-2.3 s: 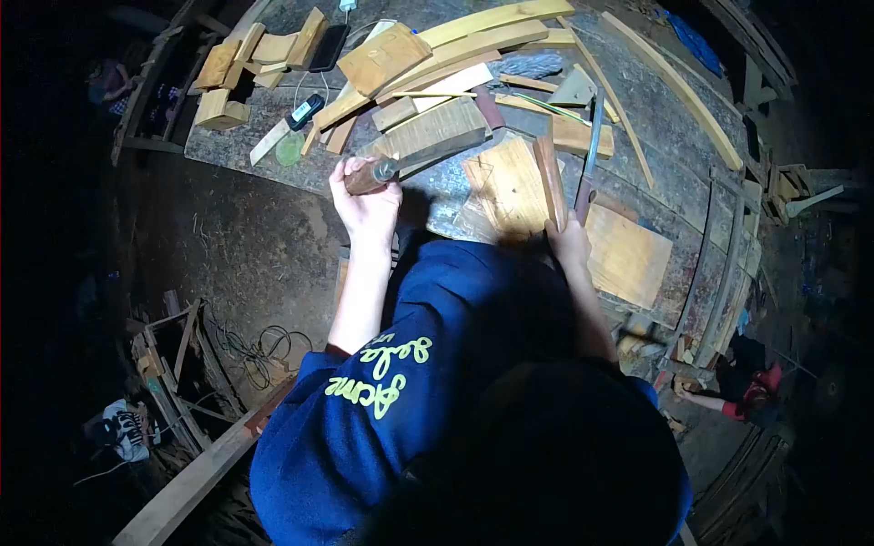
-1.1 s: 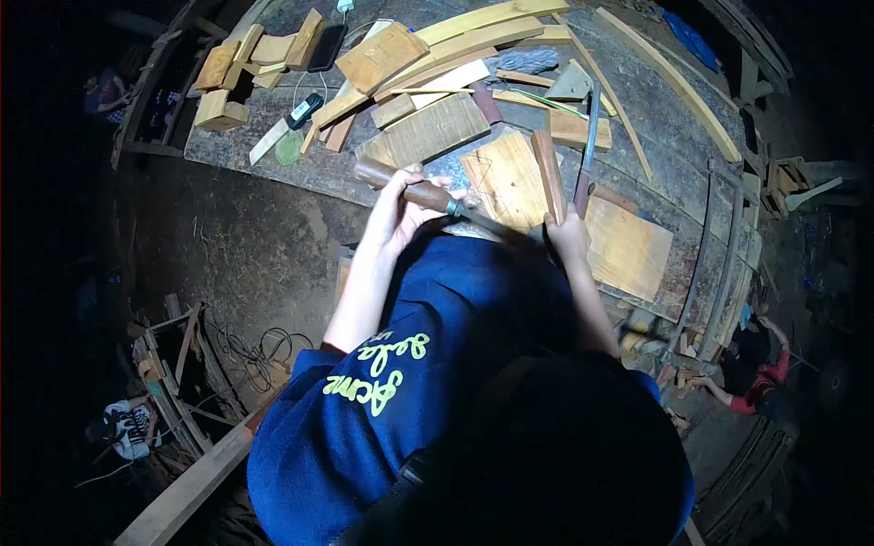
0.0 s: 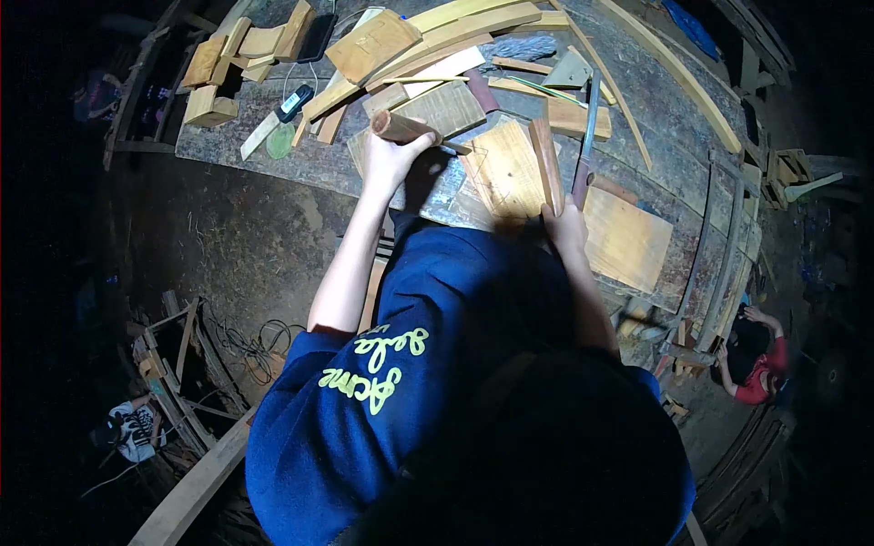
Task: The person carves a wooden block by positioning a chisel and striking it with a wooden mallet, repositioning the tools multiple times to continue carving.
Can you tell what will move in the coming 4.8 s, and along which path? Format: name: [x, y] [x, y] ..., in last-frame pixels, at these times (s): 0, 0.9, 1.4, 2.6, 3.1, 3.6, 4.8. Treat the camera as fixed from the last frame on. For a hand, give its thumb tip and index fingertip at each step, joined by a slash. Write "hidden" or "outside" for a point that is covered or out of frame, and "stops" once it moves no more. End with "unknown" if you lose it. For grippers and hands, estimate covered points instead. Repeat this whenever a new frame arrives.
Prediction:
wooden-handled chisel: [421, 135] [459, 118] [473, 104] [460, 147] [475, 124] [461, 100] [490, 100]
left hand: [432, 139]/[422, 128] [474, 132]/[465, 111] [488, 112]/[473, 92] [482, 155]/[475, 137] [487, 134]/[478, 107] [477, 104]/[461, 85] [506, 114]/[498, 91]

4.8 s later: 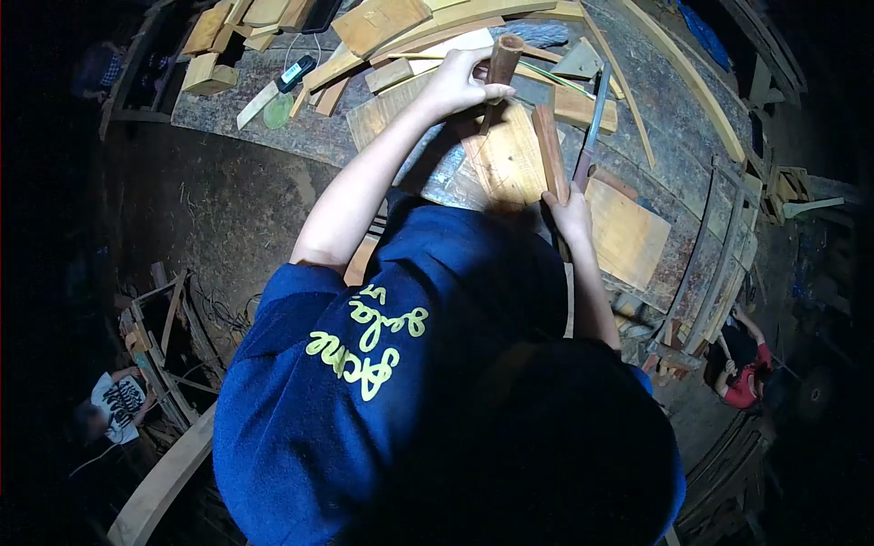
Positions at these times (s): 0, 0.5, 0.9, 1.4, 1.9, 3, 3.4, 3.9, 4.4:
wooden-handled chisel: [498, 81] [465, 81] [472, 82] [459, 132] [473, 184] [467, 166] [480, 102] [489, 82] [495, 85]
long reddish-brown wooden mallet bar: [552, 160] [537, 165] [534, 168] [534, 169] [534, 168] [534, 168] [540, 166] [570, 132] [576, 119]
left hand: [514, 95]/[508, 72] [480, 86]/[468, 66] [488, 91]/[478, 73] [478, 143]/[482, 121] [478, 205]/[487, 179] [483, 176]/[481, 154] [494, 118]/[490, 99] [499, 98]/[494, 82] [504, 104]/[499, 84]
right hand: [547, 194]/[564, 188] [538, 202]/[555, 194] [537, 207]/[555, 196] [538, 208]/[555, 199] [538, 206]/[554, 200] [538, 207]/[554, 199] [539, 201]/[557, 191] [558, 153]/[580, 136] [562, 147]/[588, 127]

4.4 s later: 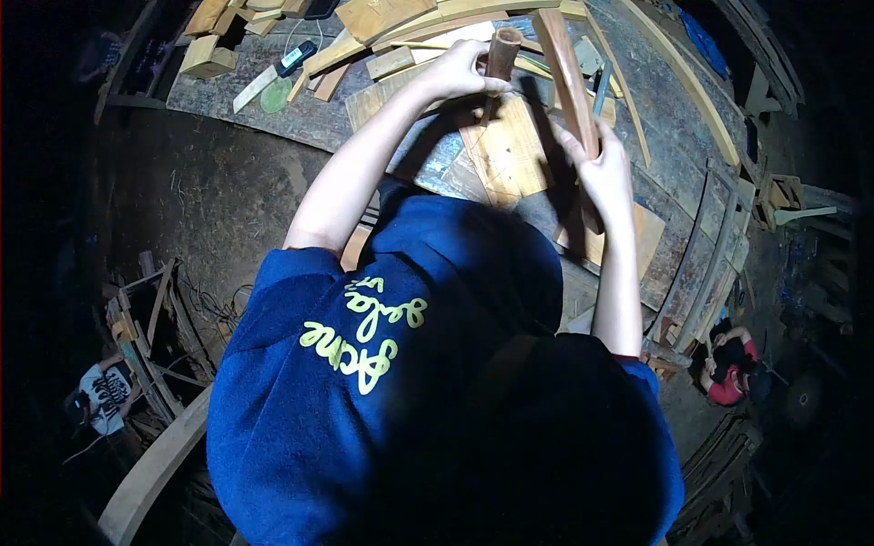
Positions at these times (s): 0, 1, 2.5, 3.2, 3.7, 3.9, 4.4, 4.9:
long reddish-brown wooden mallet bar: [579, 109] [577, 43] [559, 55] [610, 10] [582, 35] [569, 31] [607, 18] [575, 18]
right hand: [565, 135]/[590, 118] [579, 58]/[597, 55] [562, 64]/[579, 60] [607, 10]/[619, 9] [584, 48]/[596, 47] [580, 49]/[590, 39] [604, 15]/[607, 10] [575, 38]/[589, 39]

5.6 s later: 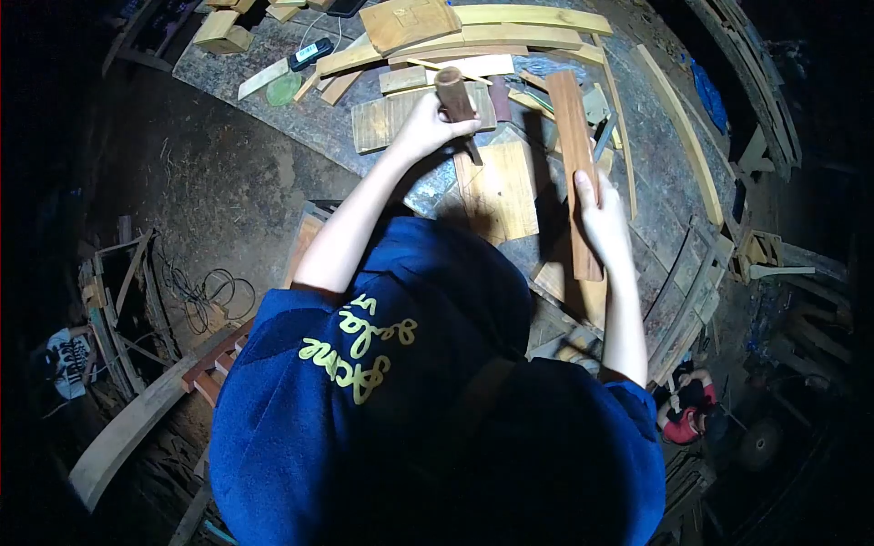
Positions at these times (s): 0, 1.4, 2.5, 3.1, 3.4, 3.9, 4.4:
wooden-handled chisel: [460, 113] [479, 115] [491, 115] [487, 115] [490, 120] stops
long reddish-brown wooden mallet bar: [578, 175] [529, 224] [525, 225] [611, 100] [545, 111] [569, 95] [579, 46]
left hand: [478, 125]/[473, 113] [495, 132]/[486, 121] [504, 136]/[500, 122] [498, 136]/[496, 123] [498, 135]/[491, 124] [502, 140]/[499, 125] [507, 132]/[500, 125]
right hand: [583, 174]/[591, 165] [533, 222]/[535, 225] [528, 222]/[531, 222] [616, 122]/[621, 101] [564, 130]/[577, 112] [568, 98]/[583, 98] [582, 61]/[597, 58]

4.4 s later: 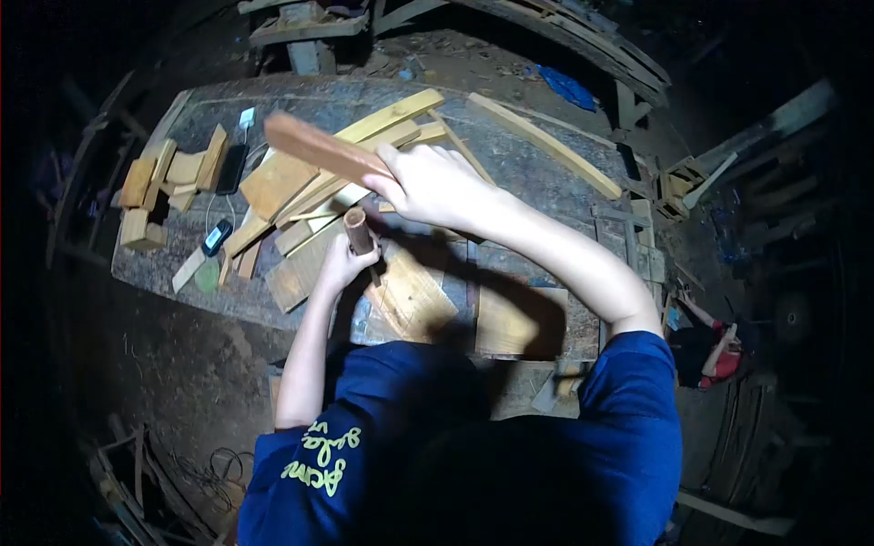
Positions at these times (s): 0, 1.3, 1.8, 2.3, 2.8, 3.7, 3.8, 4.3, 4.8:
wooden-handled chisel: [363, 244] [358, 249] [365, 248] [360, 253] [359, 249] [321, 272] [318, 275] [327, 263] [336, 258]
long reddish-brown wooden mallet bar: [369, 171] [415, 214] [395, 221] [426, 243] [392, 202] [448, 280] [453, 287] [456, 299] [458, 299]
left hand: [376, 251]/[371, 247] [375, 256]/[367, 244] [381, 252]/[372, 239] [377, 257]/[371, 254] [376, 256]/[371, 253] [336, 270]/[333, 271] [334, 272]/[331, 273] [344, 260]/[337, 261] [353, 256]/[343, 257]
right hand: [372, 184]/[390, 167] [404, 215]/[427, 212] [395, 230]/[416, 215] [412, 241]/[437, 239] [388, 205]/[406, 195] [444, 274]/[451, 275] [450, 283]/[454, 286] [454, 293]/[456, 298] unknown

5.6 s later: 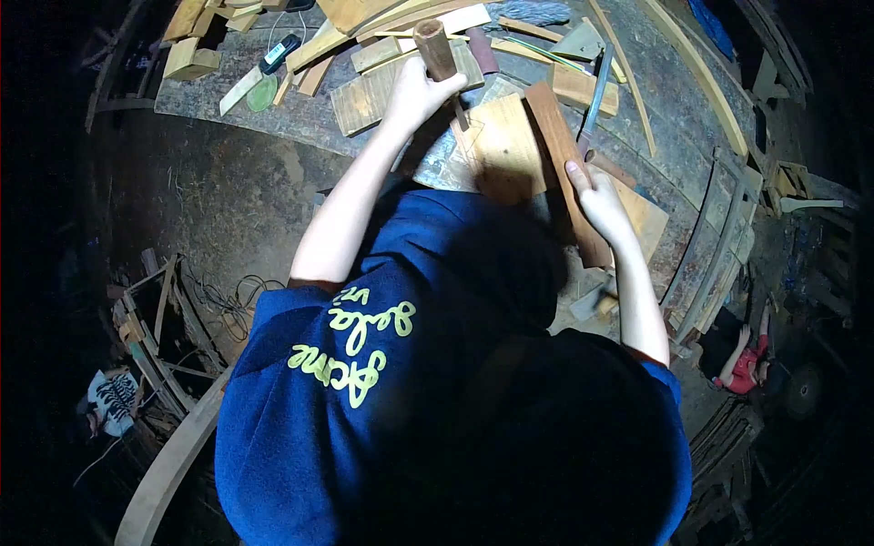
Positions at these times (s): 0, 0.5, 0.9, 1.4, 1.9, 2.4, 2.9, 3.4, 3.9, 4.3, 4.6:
long reddish-brown wooden mallet bar: [569, 172] [585, 69] [595, 15] outside outside outside [468, 11] [472, 8] [472, 8] [486, 9] outside
left hand: [468, 78]/[451, 73] [465, 84]/[450, 80] [466, 82]/[446, 88] [465, 85]/[443, 91] [460, 79]/[441, 87] [461, 79]/[440, 86] [463, 78]/[440, 81] [470, 76]/[449, 81] [469, 80]/[453, 82] stops
right hand: [570, 163]/[567, 167] [583, 73]/[592, 68] outside outside outside outside [425, 7]/[459, 3] [433, 14]/[480, 9] [435, 19]/[478, 15] [445, 6]/[490, 1] outside

